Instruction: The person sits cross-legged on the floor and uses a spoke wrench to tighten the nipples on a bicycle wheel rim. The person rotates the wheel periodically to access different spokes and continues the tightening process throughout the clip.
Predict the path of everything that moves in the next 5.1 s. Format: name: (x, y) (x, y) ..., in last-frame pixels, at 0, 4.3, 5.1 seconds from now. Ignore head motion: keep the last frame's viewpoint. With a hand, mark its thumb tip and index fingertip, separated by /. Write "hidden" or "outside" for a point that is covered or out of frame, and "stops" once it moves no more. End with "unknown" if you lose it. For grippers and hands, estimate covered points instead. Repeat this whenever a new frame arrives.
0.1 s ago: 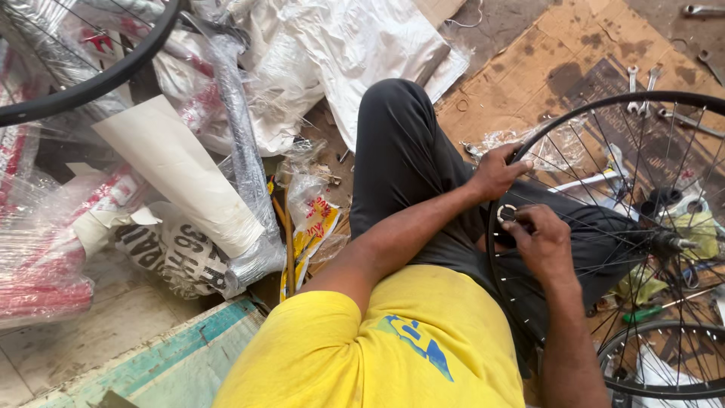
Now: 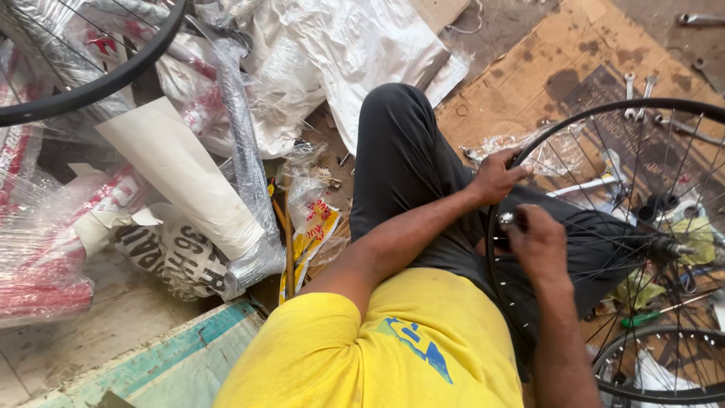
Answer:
black spoked bicycle wheel: (646, 246) (624, 284) (643, 238)
left hand: (528, 168)/(525, 156) (511, 175)/(507, 172) (530, 161)/(529, 157)

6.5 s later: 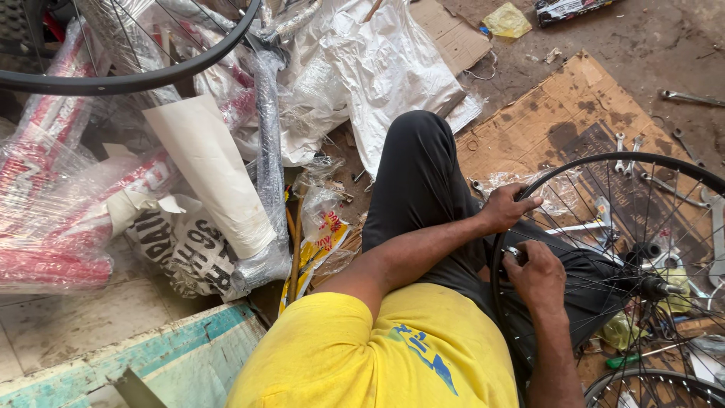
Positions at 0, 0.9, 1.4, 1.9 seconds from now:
right hand: (509, 255)/(520, 249) (525, 261)/(530, 254) (507, 262)/(512, 254) (508, 265)/(517, 257)

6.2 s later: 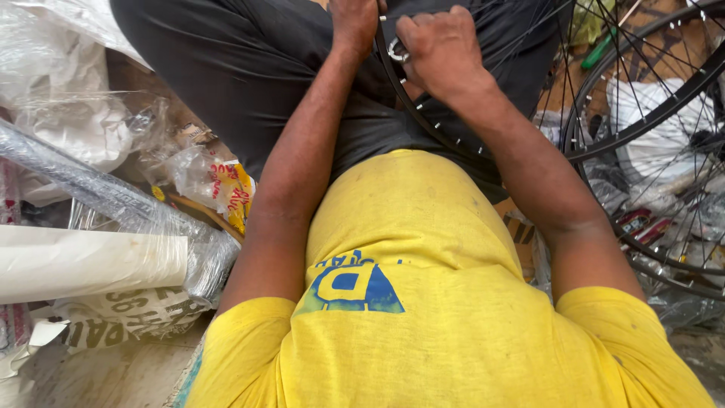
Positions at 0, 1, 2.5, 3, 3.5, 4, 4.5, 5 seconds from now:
black spoked bicycle wheel: (555, 45) (553, 39) (548, 48) (552, 31) (558, 9) outside outside outside
round metal spoke wrench: (398, 50) (400, 53) (403, 57) (399, 69) (393, 66) (407, 88) (399, 59) (400, 58)
right hand: (413, 47)/(409, 33) (406, 65)/(399, 31) (410, 63)/(408, 43) (412, 71)/(410, 53) (408, 79)/(409, 59) (415, 84)/(409, 72) (406, 55)/(402, 42) (403, 68)/(408, 48)

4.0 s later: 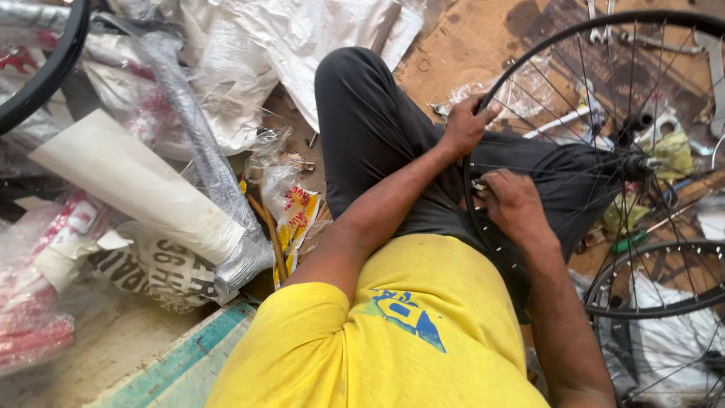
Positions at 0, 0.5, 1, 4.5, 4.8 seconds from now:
black spoked bicycle wheel: (621, 165) (613, 165) (616, 169) (588, 220) (588, 220)
round metal spoke wrench: (479, 188) (479, 166) (478, 166) (475, 174) (474, 179)
left hand: (498, 107)/(491, 109) (494, 106)/(492, 108) (498, 106)/(491, 114) (465, 117)/(462, 130) (462, 125)/(458, 130)
right hand: (486, 188)/(486, 178) (485, 166)/(485, 156) (478, 174)/(487, 162) (475, 177)/(480, 161) (475, 196)/(481, 177)

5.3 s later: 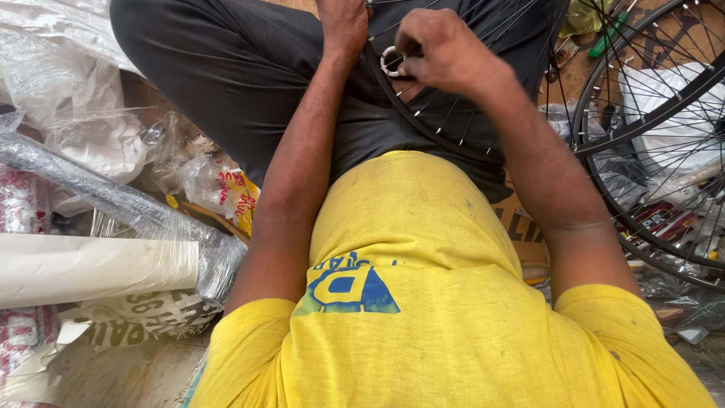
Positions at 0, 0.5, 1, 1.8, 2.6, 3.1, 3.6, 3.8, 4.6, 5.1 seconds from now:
black spoked bicycle wheel: (549, 43) (548, 40) (551, 37) (552, 37) hidden hidden (540, 51) outside outside outside
round metal spoke wrench: (392, 61) (389, 58) (387, 46) (395, 64) (393, 70) (387, 57) (391, 62) (382, 74) stops
right hand: (400, 71)/(398, 46) (395, 70)/(399, 57) (395, 47)/(393, 44) (396, 74)/(403, 51) (401, 81)/(399, 65) (399, 50)/(393, 40) (394, 75)/(394, 56) (396, 86)/(395, 63) (393, 85)/(393, 64) (395, 86)/(394, 69)

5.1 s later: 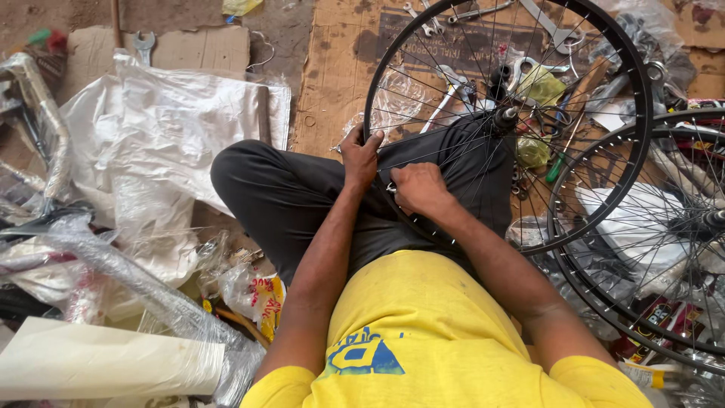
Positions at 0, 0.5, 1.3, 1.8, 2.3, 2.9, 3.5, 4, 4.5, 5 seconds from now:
black spoked bicycle wheel: (506, 117) (509, 160) (513, 158) (510, 151) (514, 154) (513, 152) (513, 152) (512, 151) (512, 145) (512, 137)
round metal spoke wrench: (392, 188) (405, 172) (403, 174) (406, 161) (400, 179) (401, 175) (401, 179) (402, 184) (398, 171) (398, 174)
left hand: (380, 131)/(377, 124) (368, 133)/(371, 131) (374, 123)/(378, 141) (375, 122)/(379, 130) (381, 127)/(376, 143) (380, 122)/(378, 144) (381, 123)/(378, 143) (376, 128)/(376, 132) unknown
right hand: (402, 193)/(400, 182) (406, 180)/(416, 176) (405, 176)/(412, 172) (411, 161)/(409, 156) (411, 182)/(406, 166) (410, 188)/(408, 167) (407, 191)/(406, 180) (409, 188)/(410, 180) (402, 172)/(398, 163) (406, 182)/(400, 170)

